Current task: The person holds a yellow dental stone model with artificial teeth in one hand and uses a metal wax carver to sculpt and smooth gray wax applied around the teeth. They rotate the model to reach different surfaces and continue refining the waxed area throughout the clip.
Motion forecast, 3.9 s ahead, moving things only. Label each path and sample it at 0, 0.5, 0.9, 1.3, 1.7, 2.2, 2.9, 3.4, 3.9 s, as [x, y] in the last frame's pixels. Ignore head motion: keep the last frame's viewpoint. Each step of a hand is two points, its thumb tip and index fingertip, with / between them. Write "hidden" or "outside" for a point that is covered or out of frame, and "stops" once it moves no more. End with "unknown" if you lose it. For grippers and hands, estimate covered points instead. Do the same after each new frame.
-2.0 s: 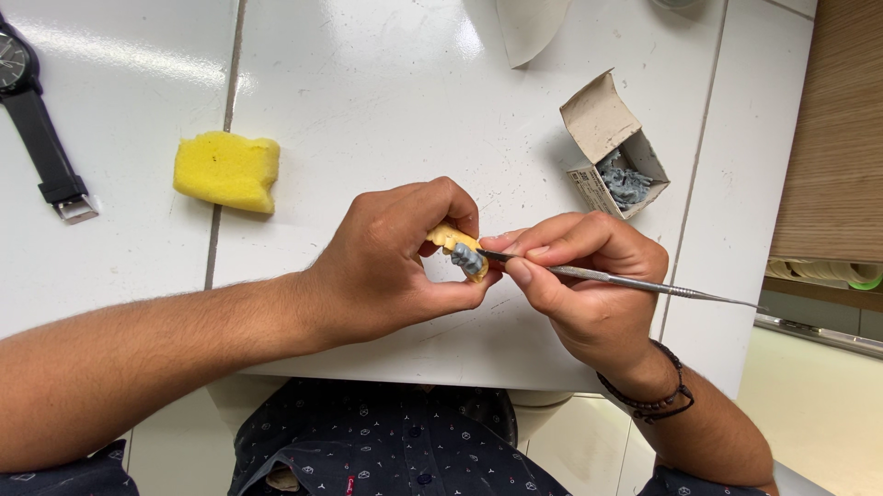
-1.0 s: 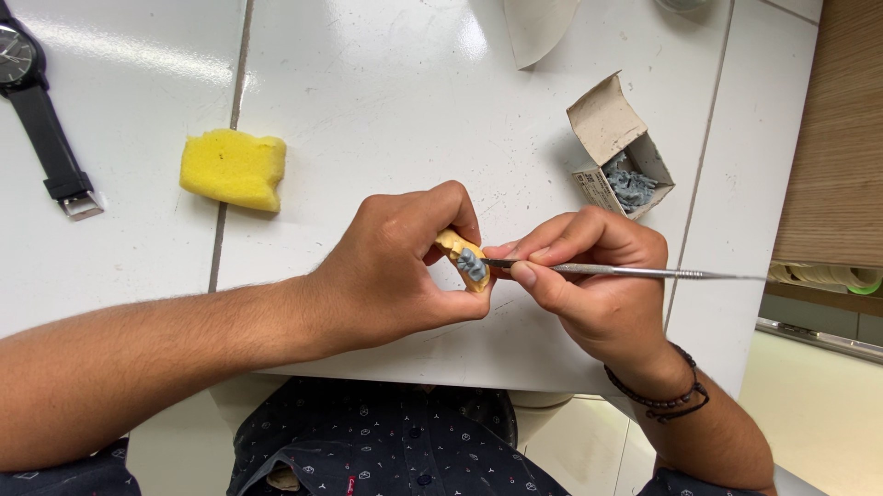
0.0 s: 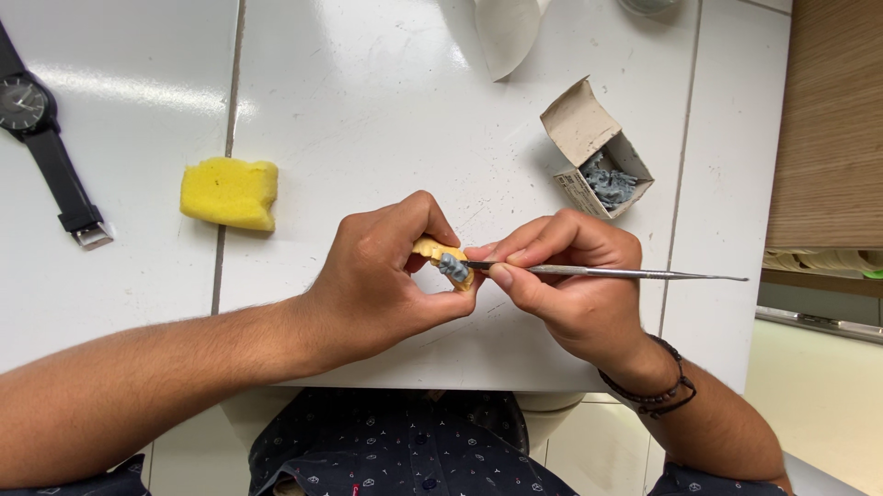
metal wax carver: [604, 273] [604, 246] [605, 251] [608, 258] [612, 263] [609, 275] [608, 289] [613, 272] [614, 282]
left hand: [474, 280]/[440, 252] [464, 286]/[441, 260] [460, 286]/[445, 265] [461, 287]/[443, 264] [462, 287]/[442, 264] [467, 287]/[440, 257] [470, 284]/[437, 253] [445, 272]/[437, 256] [447, 277]/[436, 259]

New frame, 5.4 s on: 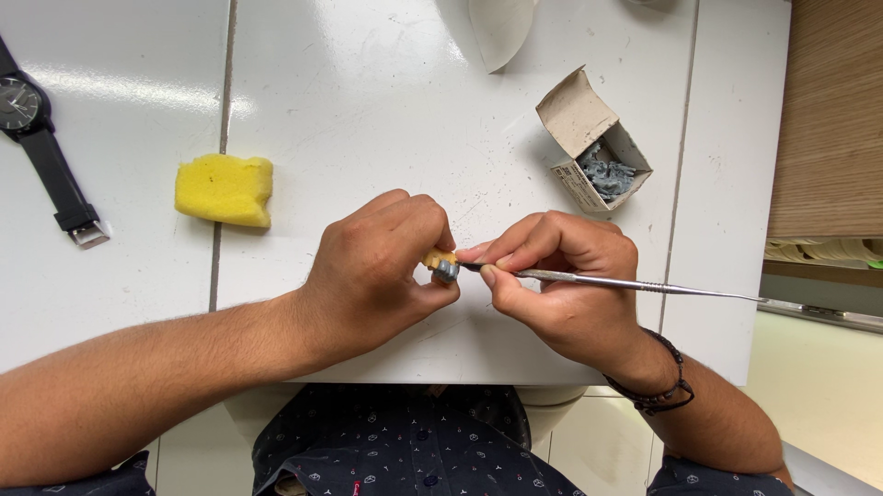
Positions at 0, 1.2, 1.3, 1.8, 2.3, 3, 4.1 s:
yellow dental model with gray wax: [441, 265] [440, 262] [439, 262] [436, 261] [436, 259] [428, 211] [432, 213]
metal wax carver: [611, 282] [610, 292] [609, 293] [610, 306] [609, 303] [629, 195] [598, 229]
left hand: [450, 271]/[433, 256] [455, 269]/[432, 253] [454, 269]/[431, 253] [468, 277]/[428, 249] [466, 274]/[431, 249] [446, 228]/[433, 201] [477, 242]/[441, 201]
right hand: [489, 271]/[512, 278] [489, 277]/[513, 279] [488, 275]/[509, 280] [492, 277]/[511, 279] [493, 267]/[513, 270] [530, 170]/[544, 179] [549, 183]/[509, 173]

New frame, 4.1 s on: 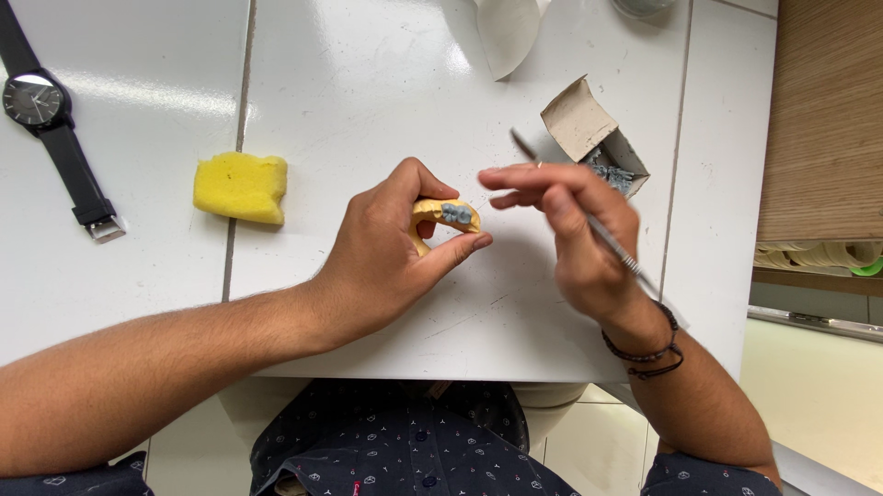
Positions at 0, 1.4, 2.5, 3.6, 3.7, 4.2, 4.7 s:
yellow dental model with gray wax: [440, 214] [443, 228] [445, 234] [437, 253] [437, 253] [436, 220] [440, 221]
metal wax carver: [599, 229] [633, 223] [640, 242] [602, 294] [604, 290] [685, 214] [644, 198]
left hand: [483, 242]/[449, 202] [491, 259]/[451, 222] [492, 266]/[452, 232] [472, 265]/[442, 246] [472, 265]/[441, 246] [485, 250]/[455, 216] [484, 255]/[472, 219]
right hand: [553, 185]/[515, 176] [549, 179]/[570, 175] [680, 198]/[546, 203] [494, 262]/[505, 263] [495, 263]/[506, 264] [594, 174]/[563, 163] [676, 158]/[582, 195]

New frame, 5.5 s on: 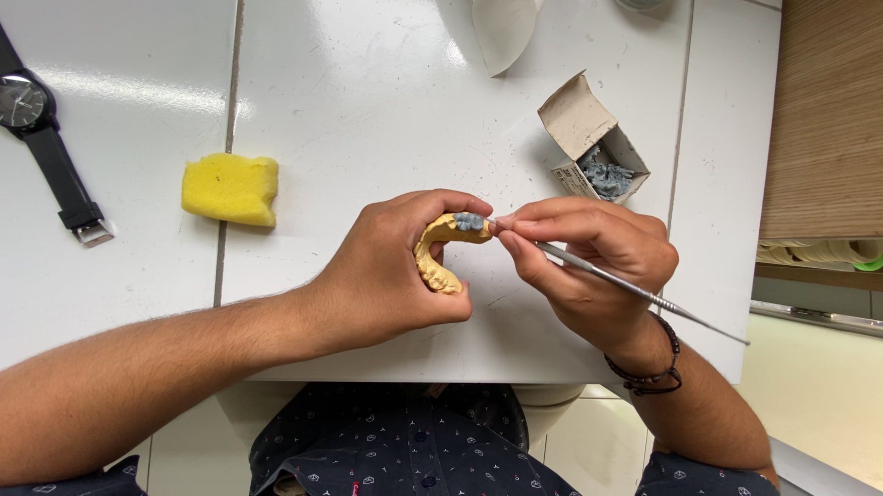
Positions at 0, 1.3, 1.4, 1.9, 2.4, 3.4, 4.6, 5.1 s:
yellow dental model with gray wax: [440, 240] [439, 241] [439, 241] [441, 240] [442, 244] [449, 231] [442, 229] [429, 182]
metal wax carver: [617, 281] [604, 297] [600, 298] [652, 288] [719, 235] [608, 288] [569, 332] [559, 307]
left hand: [458, 284]/[484, 210] [453, 278]/[482, 210] [452, 276]/[481, 209] [459, 299]/[487, 223] [466, 318]/[498, 244] [484, 269]/[502, 196] [458, 225]/[474, 185] [466, 196]/[467, 166]
right hand: [510, 234]/[525, 224] [503, 238]/[525, 249] [501, 237]/[522, 248] [557, 225]/[564, 224] [658, 184]/[580, 151] [510, 238]/[525, 228] [476, 257]/[498, 258] [493, 230]/[519, 222]

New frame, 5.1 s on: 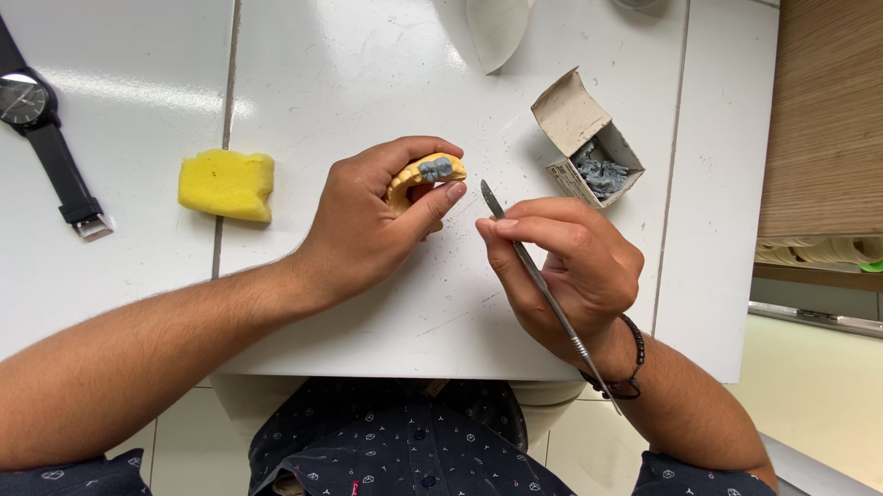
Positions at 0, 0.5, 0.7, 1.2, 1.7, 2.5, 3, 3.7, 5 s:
yellow dental model with gray wax: [422, 176] [433, 197] [433, 207] [431, 211] [429, 195] [427, 206] [427, 205] [433, 218] [424, 210]
metal wax carver: [550, 300] [539, 303] [541, 307] [547, 309] [541, 307] [528, 300] [521, 311] [547, 329] [512, 305]
left hand: [459, 191]/[461, 161] [455, 201]/[469, 163] [445, 191]/[468, 168] [443, 189]/[469, 172] [464, 212]/[466, 175] [448, 211]/[458, 171] [450, 210]/[458, 177] [446, 213]/[469, 178] [459, 231]/[468, 180]
right hand: [486, 224]/[510, 215] [473, 236]/[494, 238] [476, 242]/[494, 244] [475, 249]/[492, 252] [483, 240]/[502, 243] [466, 239]/[482, 239] [462, 242]/[484, 248] [480, 258]/[501, 262] [460, 242]/[483, 245]

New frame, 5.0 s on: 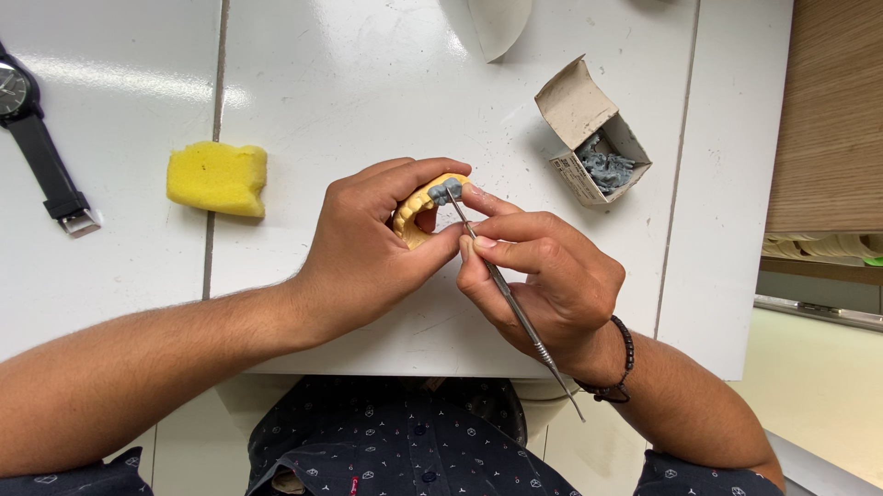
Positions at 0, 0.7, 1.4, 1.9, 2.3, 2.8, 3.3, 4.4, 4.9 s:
yellow dental model with gray wax: [422, 204] [429, 207] [421, 203] [421, 189] [433, 199] [427, 216] [424, 214] [432, 229] [421, 227]
metal wax carver: [513, 303] [525, 304] [555, 331] [552, 301] [552, 320] [549, 308] [539, 306] [690, 235] [614, 265]
left hand: [459, 226]/[468, 172] [468, 262]/[486, 182] [448, 251]/[469, 201] [461, 229]/[468, 185] [464, 223]/[474, 181] [465, 280]/[485, 185] [457, 277]/[482, 185] [441, 302]/[510, 220] [431, 292]/[457, 233]
right hand: [460, 238]/[484, 241] [471, 239]/[498, 242] [496, 259]/[523, 258] [491, 234]/[516, 230] [485, 242]/[509, 245] [482, 234]/[508, 234] [475, 240]/[503, 240] [625, 177]/[567, 136] [531, 229]/[520, 218]

